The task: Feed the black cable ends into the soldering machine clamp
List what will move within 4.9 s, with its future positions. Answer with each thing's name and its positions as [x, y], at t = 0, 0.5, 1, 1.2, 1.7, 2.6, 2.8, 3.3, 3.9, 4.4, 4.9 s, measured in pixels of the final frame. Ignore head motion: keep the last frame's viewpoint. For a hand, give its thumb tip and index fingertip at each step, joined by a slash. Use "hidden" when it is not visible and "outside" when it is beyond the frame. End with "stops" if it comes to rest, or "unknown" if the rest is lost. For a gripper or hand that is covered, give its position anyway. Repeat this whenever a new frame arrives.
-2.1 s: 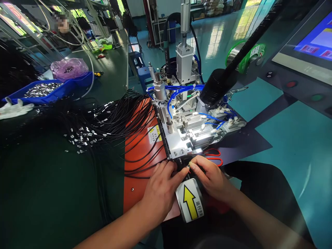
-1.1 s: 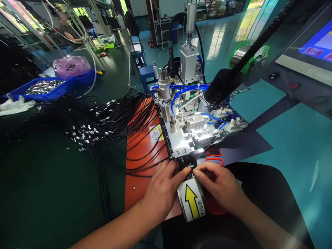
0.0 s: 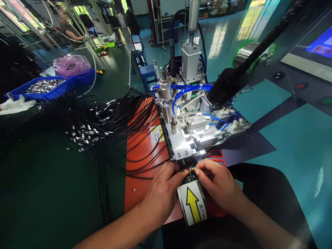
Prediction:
black cable: [146, 178] [146, 178] [145, 178] [146, 178] [146, 179] [147, 180] [148, 179] [147, 169] stops
left hand: [182, 178]/[189, 173] [181, 179]/[189, 174] [183, 179]/[190, 174] [182, 180]/[190, 174] [180, 180]/[189, 174] [170, 194]/[179, 177] [165, 203]/[174, 175] [186, 190]/[193, 188] [185, 182]/[189, 180] [184, 183]/[185, 189] [183, 184]/[185, 187]
right hand: [197, 170]/[197, 176] [199, 168]/[194, 168] [197, 167]/[194, 171] [197, 167]/[196, 173] [196, 166]/[195, 173] [183, 229]/[185, 227] outside [196, 187]/[193, 193] [206, 187]/[203, 174] [205, 189]/[201, 177] [203, 190]/[197, 176]

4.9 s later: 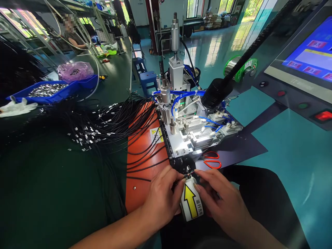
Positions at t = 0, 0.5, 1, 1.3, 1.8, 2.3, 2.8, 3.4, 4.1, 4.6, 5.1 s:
left hand: [181, 180]/[183, 184] [182, 179]/[182, 184] [183, 181]/[183, 185] [182, 179]/[182, 185] [183, 181]/[184, 185] [183, 183]/[186, 189] [184, 181]/[187, 184] [182, 180]/[185, 184] [182, 181]/[186, 183] [181, 178]/[185, 175] [174, 177]/[184, 172]
right hand: [200, 186]/[194, 173] [200, 189]/[193, 174] [194, 178]/[193, 181] [193, 179]/[191, 182] [199, 168]/[195, 170] [194, 175]/[196, 181] [198, 165]/[199, 176] [195, 169]/[195, 177] [194, 169]/[196, 178] [193, 164]/[195, 173] [191, 162]/[193, 171]

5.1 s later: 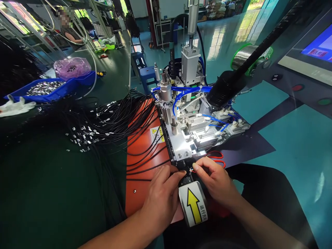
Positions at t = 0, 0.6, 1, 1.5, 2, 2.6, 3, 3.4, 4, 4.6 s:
right hand: [194, 164]/[197, 174] [195, 164]/[197, 174] [195, 165]/[196, 174] [195, 164]/[197, 175] [195, 164]/[196, 173] [195, 166]/[195, 173] [195, 164]/[195, 173] [195, 163]/[195, 172] [195, 164]/[196, 172] [199, 169]/[195, 172]

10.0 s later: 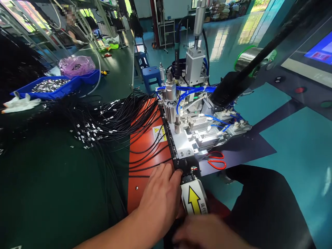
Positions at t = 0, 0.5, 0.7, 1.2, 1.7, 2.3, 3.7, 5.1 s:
black cable: [148, 177] [153, 167] stops
bunch of black cables: [114, 190] [114, 190] [119, 217] [141, 204] [146, 185] [144, 183] [142, 181] [141, 180]
left hand: [174, 189]/[182, 178] [157, 225]/[167, 230] [90, 195]/[97, 201] [131, 200]/[137, 195] [165, 186]/[173, 181] [178, 185]/[187, 176] [189, 182]/[185, 190] [188, 181]/[184, 190]

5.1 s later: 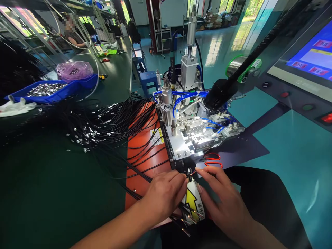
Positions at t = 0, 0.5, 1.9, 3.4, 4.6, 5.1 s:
left hand: [185, 181]/[181, 190] [185, 181]/[181, 191] [187, 183]/[188, 183] [186, 183]/[186, 187] stops
right hand: [202, 187]/[196, 171] [204, 189]/[196, 173] [198, 179]/[198, 184] [204, 178]/[197, 174] [198, 172]/[199, 183] [196, 173]/[197, 181]

